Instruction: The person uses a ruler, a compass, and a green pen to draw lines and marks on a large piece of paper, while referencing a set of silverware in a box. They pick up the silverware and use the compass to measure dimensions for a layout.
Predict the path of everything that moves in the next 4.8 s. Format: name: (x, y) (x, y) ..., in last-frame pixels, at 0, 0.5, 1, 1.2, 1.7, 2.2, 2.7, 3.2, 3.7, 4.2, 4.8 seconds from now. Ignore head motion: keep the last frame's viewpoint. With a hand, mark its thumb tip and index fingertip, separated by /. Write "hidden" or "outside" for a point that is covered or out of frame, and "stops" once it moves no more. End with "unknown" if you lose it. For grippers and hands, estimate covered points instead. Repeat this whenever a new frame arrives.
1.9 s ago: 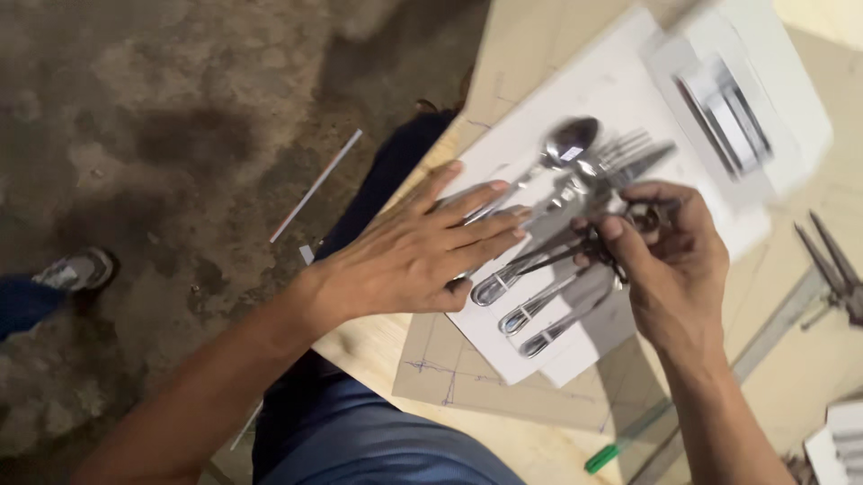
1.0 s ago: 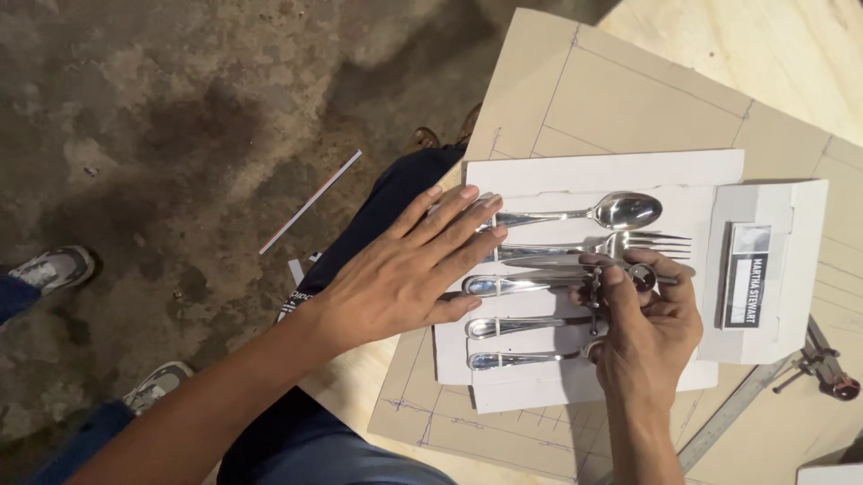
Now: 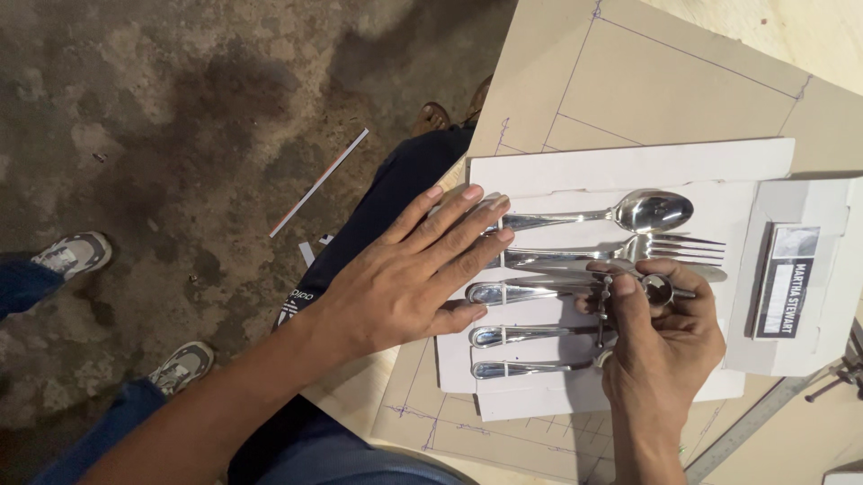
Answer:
small metal compass: (611, 287) (612, 284) (612, 284) (612, 282) (612, 278) (613, 282) (622, 278) (623, 279) (628, 285) stops
left hand: (487, 318)/(502, 229) (488, 314)/(505, 224) (491, 315)/(505, 223) (489, 314)/(505, 224) (487, 314)/(502, 226) (488, 316)/(503, 227) (581, 258)/(587, 252) (584, 285)/(578, 283) (591, 293)/(564, 274) (592, 295)/(573, 290) (587, 294)/(563, 283)
right hand: (627, 276)/(646, 261) (628, 273)/(647, 259) (628, 275)/(648, 261) (629, 275)/(649, 262) (626, 268)/(645, 254) (627, 276)/(653, 265) (634, 270)/(658, 258) (633, 276)/(662, 251) (638, 312)/(610, 309) (624, 317)/(605, 324) (617, 316)/(610, 314)

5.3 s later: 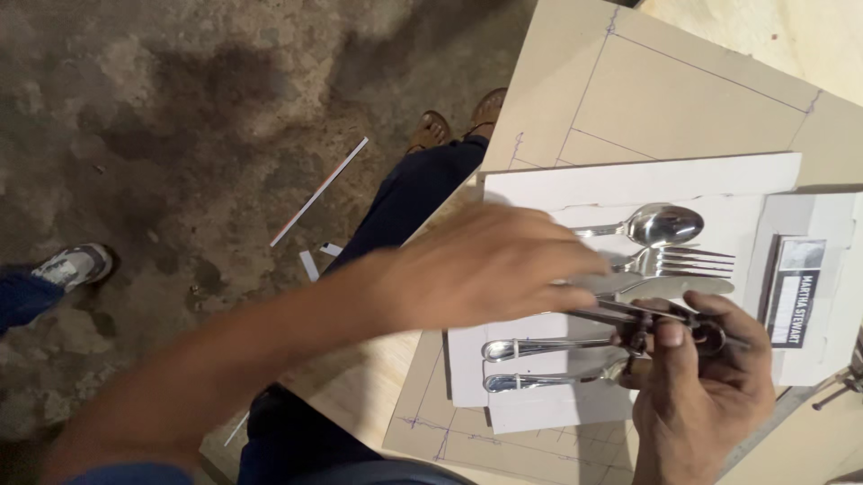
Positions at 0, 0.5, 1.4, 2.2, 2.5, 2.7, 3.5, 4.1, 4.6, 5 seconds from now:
white box of silverware: (665, 291) (665, 291) (665, 291) (665, 291) (676, 268) (719, 218) (820, 266) stops
small metal compass: (654, 325) (625, 275) (604, 254) (605, 251) (772, 360) outside hidden outside hidden outside
left hand: (588, 312)/(594, 275) (489, 322)/(494, 262) (495, 338)/(497, 262) (497, 338)/(499, 262) (510, 335)/(512, 261) (565, 311)/(551, 247) (525, 418)/(521, 406) (526, 408)/(526, 400) (534, 361)/(535, 352) (566, 288)/(569, 281)
right hand: (663, 316)/(687, 296) (644, 310)/(666, 298) (640, 304)/(660, 295) (639, 303)/(658, 297) (757, 354)/(784, 333) (787, 403)/(809, 395) (575, 432)/(596, 398) (570, 423)/(596, 399) (624, 418)/(654, 394) (631, 292)/(658, 270)

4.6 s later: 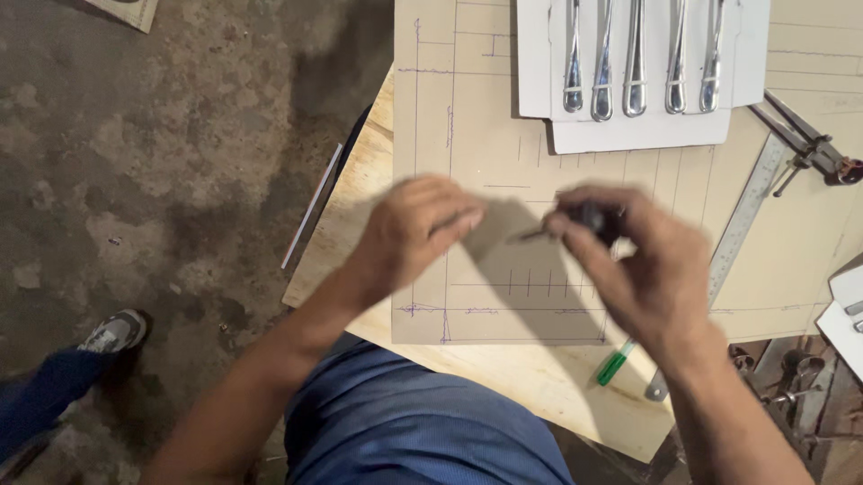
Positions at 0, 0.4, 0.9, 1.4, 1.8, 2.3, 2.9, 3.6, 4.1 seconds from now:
small metal compass: (569, 224) (538, 120) (541, 121) (546, 120) (542, 128) (753, 246) (820, 223) stops
steel ruler: (721, 259) (721, 259) (721, 259) (721, 259) (721, 259) (721, 259) (576, 271) (474, 298) (486, 263)
green pen: (631, 344) (631, 344) (631, 344) (631, 344) (631, 344) (631, 344) (562, 372) (617, 327) (627, 282)
large tan paper with layout lines: (645, 148) (645, 148) (645, 148) (645, 148) (645, 148) (645, 148) (645, 148) (638, 172) (629, 129)
left hand: (479, 226)/(479, 219) (488, 155)/(488, 149) (493, 155)/(490, 153) (494, 157)/(488, 156) (492, 159)/(492, 153) (484, 310)/(479, 312) (409, 296)/(376, 221) (393, 296)/(389, 239) (461, 277)/(459, 254)
right hand: (549, 224)/(565, 191) (515, 113)/(530, 85) (521, 103)/(538, 77) (524, 106)/(548, 78) (517, 119)/(537, 99) (719, 253)/(794, 224) (561, 373)/(574, 362) (605, 300)/(609, 278) (608, 244)/(586, 230)

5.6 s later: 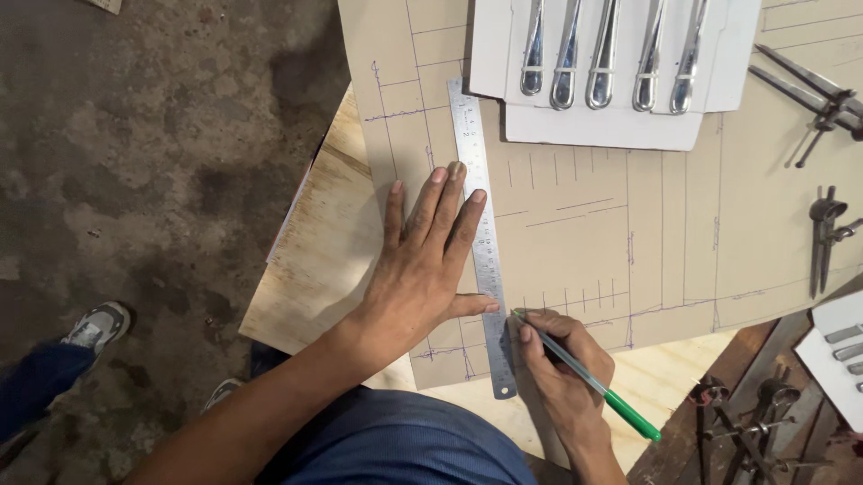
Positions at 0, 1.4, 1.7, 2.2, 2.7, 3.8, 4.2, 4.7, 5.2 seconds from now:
white box of silverware: (614, 27) (614, 27) (614, 27) (614, 27) (614, 27) (614, 27) (614, 27) (543, 20) (541, 168)
steel ruler: (481, 240) (491, 236) (495, 245) (495, 245) (495, 245) (495, 245) (550, 250) (645, 258) (711, 274)
green pen: (588, 377) (569, 361) (590, 245) (577, 205) (579, 184) (602, 368) (603, 359) (604, 350) (656, 339)
left hand: (496, 311)/(474, 192) (506, 298)/(481, 176) (504, 301)/(481, 182) (506, 301)/(480, 179) (505, 297)/(482, 177) (515, 319)/(483, 194) (573, 238)/(574, 170) (457, 180)/(462, 167) (461, 371)/(462, 347)
right hand: (524, 329)/(534, 321) (524, 323)/(535, 318) (532, 229)/(541, 212) (517, 185)/(523, 171) (517, 168)/(522, 152) (554, 349)/(555, 332) (483, 238)/(470, 218) (624, 327)/(616, 294) (771, 316)/(793, 305)

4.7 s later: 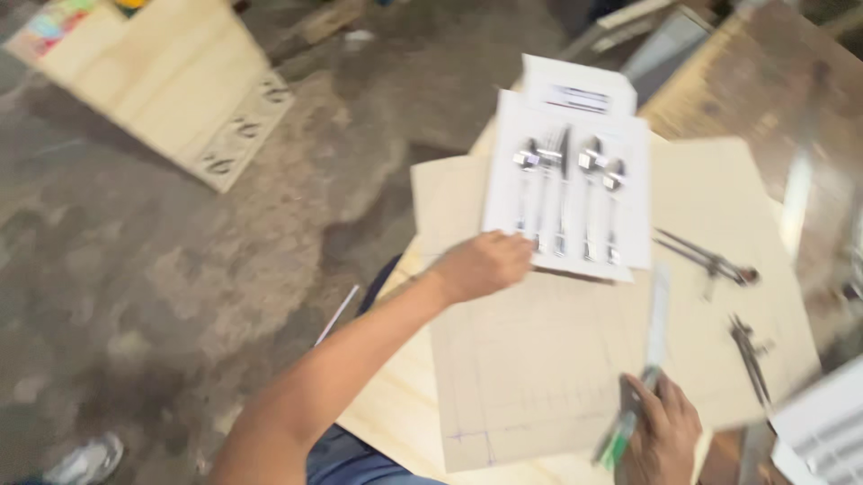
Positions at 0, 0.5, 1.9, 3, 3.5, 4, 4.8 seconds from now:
white box of silverware: (569, 172) (572, 269) (587, 266) stops
small metal compass: (748, 353) (748, 353) (562, 308) (566, 316) (567, 317) (568, 317) (529, 327)
steel ruler: (655, 344) (705, 353) stops
green pen: (627, 424) (676, 409) stops
left hand: (511, 271)/(515, 262) (515, 415)/(517, 395) (560, 327)/(559, 320) (577, 325)/(566, 322) (573, 328)/(571, 320) (574, 329)/(572, 321) (540, 332)/(531, 330)
right hand: (642, 409)/(633, 377) (764, 407)/(779, 397) (571, 312)/(587, 273) (596, 328)/(596, 306) (596, 328)/(596, 305) (596, 330)/(595, 307) (557, 456)/(557, 445)

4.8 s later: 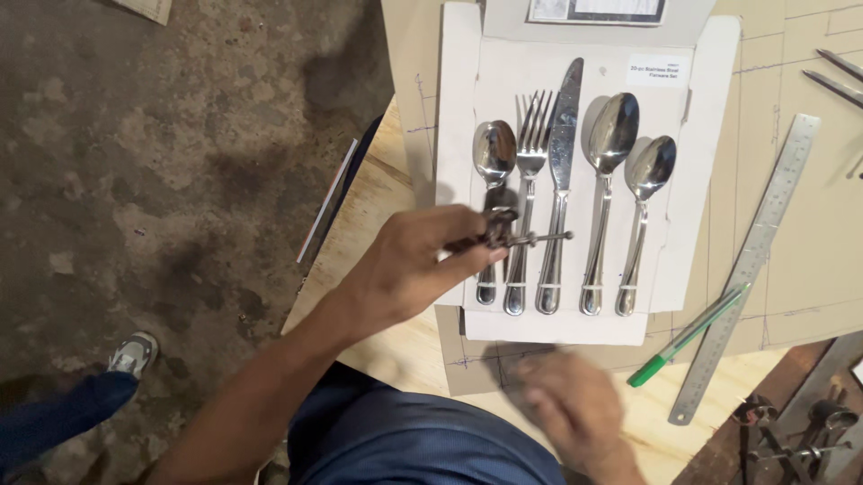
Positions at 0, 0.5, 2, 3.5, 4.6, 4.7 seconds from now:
small metal compass: (496, 236) (447, 259) (523, 276) (539, 242) (579, 197) (573, 186)
left hand: (494, 257)/(484, 253) (453, 279)/(459, 268) (517, 300)/(510, 287) (501, 276)/(500, 271) (436, 220)/(425, 160) (427, 217)/(437, 168)
right hand: (528, 387)/(527, 377) (495, 395)/(501, 382) (585, 316)/(604, 282) (545, 252)/(544, 209) (593, 183)/(603, 147) (590, 174)/(598, 145)

